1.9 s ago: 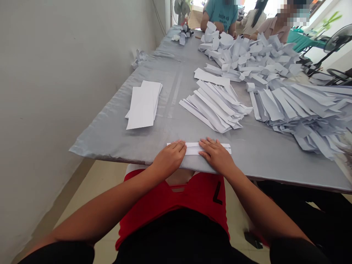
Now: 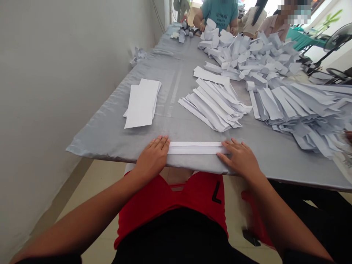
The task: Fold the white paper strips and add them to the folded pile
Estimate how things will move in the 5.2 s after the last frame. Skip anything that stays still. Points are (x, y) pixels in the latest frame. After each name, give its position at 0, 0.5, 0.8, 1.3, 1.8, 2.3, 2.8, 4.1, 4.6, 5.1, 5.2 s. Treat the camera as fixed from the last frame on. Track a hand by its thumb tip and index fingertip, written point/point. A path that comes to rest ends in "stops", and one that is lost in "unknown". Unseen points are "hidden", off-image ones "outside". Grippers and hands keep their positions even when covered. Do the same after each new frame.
white paper strip: (196, 147) (197, 147) (199, 148) (192, 155) (185, 166) (188, 173) (186, 165) (222, 95) (226, 91) stops
left hand: (162, 150)/(170, 140) (168, 147)/(164, 135) (174, 144)/(170, 136) (179, 129)/(176, 132) (183, 135)/(180, 140) (182, 137)/(183, 135) (182, 137)/(183, 134) (168, 122)/(169, 128) (173, 126)/(173, 130) stops
right hand: (218, 152)/(219, 142) (210, 156)/(208, 144) (207, 159)/(210, 151) (188, 155)/(191, 148) (187, 134)/(188, 136) (189, 136)/(189, 136) (188, 136)/(188, 134) (244, 102)/(247, 100) (235, 111)/(234, 108) (253, 93)/(248, 97) (249, 97)/(246, 100)

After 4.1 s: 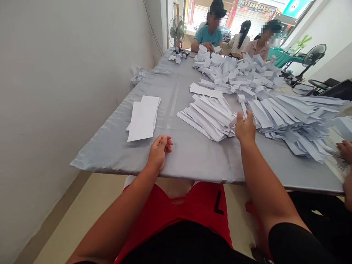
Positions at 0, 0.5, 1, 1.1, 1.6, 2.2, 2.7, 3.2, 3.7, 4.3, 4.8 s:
white paper strip: (141, 120) (141, 120) (141, 120) (141, 120) (142, 119) (156, 123) (183, 140) stops
left hand: (168, 134)/(170, 139) (173, 138)/(173, 141) (174, 139)/(173, 142) (174, 140)/(174, 142) (154, 133)/(152, 129) (153, 141)/(159, 140) (181, 160)/(184, 155) (185, 171)/(186, 163) (186, 178)/(185, 161) (186, 177)/(184, 161) (184, 175)/(185, 161)
right hand: (237, 113)/(240, 111) (229, 121)/(228, 119) (244, 105)/(240, 108) (241, 109)/(238, 111) (230, 129)/(227, 126) (227, 132)/(222, 132) (187, 162)/(185, 158) (189, 159)/(185, 154) (189, 159)/(184, 153) (189, 159)/(184, 153) (186, 171)/(182, 163)

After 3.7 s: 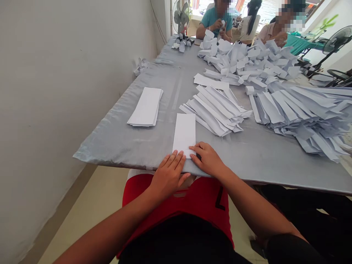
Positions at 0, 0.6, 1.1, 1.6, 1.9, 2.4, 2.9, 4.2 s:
white paper strip: (185, 135) (184, 135) (184, 135) (185, 136) (185, 136) (183, 145) (188, 156) (196, 153)
left hand: (188, 173)/(187, 156) (187, 172)/(186, 156) (186, 170)/(187, 157) (174, 167)/(176, 157) (173, 165)/(176, 157) (181, 171)/(193, 162) (174, 173)/(173, 180) (188, 182)/(190, 166)
right hand: (191, 155)/(186, 148) (191, 154)/(187, 148) (188, 166)/(184, 158) (197, 165)/(193, 159) (194, 161)/(193, 154) (182, 173)/(182, 169) (201, 162)/(197, 157) (207, 155)/(204, 153)

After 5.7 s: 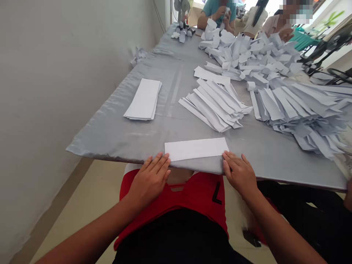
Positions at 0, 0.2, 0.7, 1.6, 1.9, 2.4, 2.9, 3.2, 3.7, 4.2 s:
left hand: (168, 170)/(171, 160) (172, 162)/(170, 160) (182, 152)/(187, 141) (181, 154)/(187, 148) (179, 155)/(186, 148) (179, 154)/(187, 147) (163, 153)/(172, 145) (164, 152)/(168, 143) (169, 149)/(170, 137) (175, 138)/(167, 125)
right hand: (225, 161)/(221, 154) (223, 152)/(221, 146) (199, 154)/(200, 142) (197, 158)/(197, 149) (199, 158)/(197, 151) (198, 158)/(191, 150) (214, 161)/(212, 153) (222, 163)/(220, 155) (204, 163)/(205, 147) (199, 155)/(201, 154)

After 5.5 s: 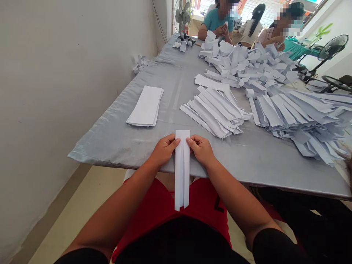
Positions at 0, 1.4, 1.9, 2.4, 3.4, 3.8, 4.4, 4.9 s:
white paper strip: (182, 169) (178, 175) (197, 137) (225, 104) (225, 104) (225, 104) hidden hidden
white paper strip: (145, 105) (145, 105) (145, 105) (145, 105) (145, 105) (148, 105) (178, 134) (182, 136)
left hand: (183, 139)/(180, 145) (183, 141)/(181, 132) (164, 126)/(168, 125) (157, 133)/(159, 130) (140, 122)/(143, 126) (139, 121)/(140, 125) (178, 154)/(182, 156) (183, 156)/(185, 150)
right hand: (185, 138)/(188, 145) (183, 148)/(182, 136) (226, 126)/(220, 119) unknown

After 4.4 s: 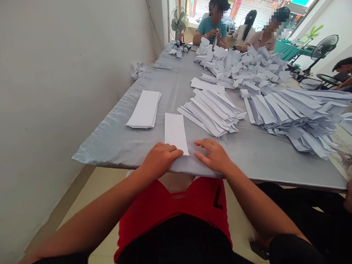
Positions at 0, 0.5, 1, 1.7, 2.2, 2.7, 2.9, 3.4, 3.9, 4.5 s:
white paper strip: (175, 134) (179, 136) (178, 136) (178, 136) (177, 136) (178, 136) (178, 137) (177, 136) (178, 137) (182, 148)
left hand: (176, 153)/(180, 155) (180, 155)/(183, 150) (185, 173)/(186, 159) (185, 173)/(184, 158) (184, 173)/(184, 158) (181, 172)/(183, 157) (175, 171)/(176, 158) (172, 172)/(172, 159) (174, 165)/(173, 159) (180, 174)/(186, 174)
right hand: (196, 152)/(194, 144) (186, 155)/(183, 149) (187, 154)/(184, 148) (186, 155)/(183, 149) (186, 156)/(183, 149) (187, 163)/(183, 158) (191, 163)/(186, 159) (180, 165)/(175, 160) (193, 162)/(189, 160) (191, 167)/(189, 152)

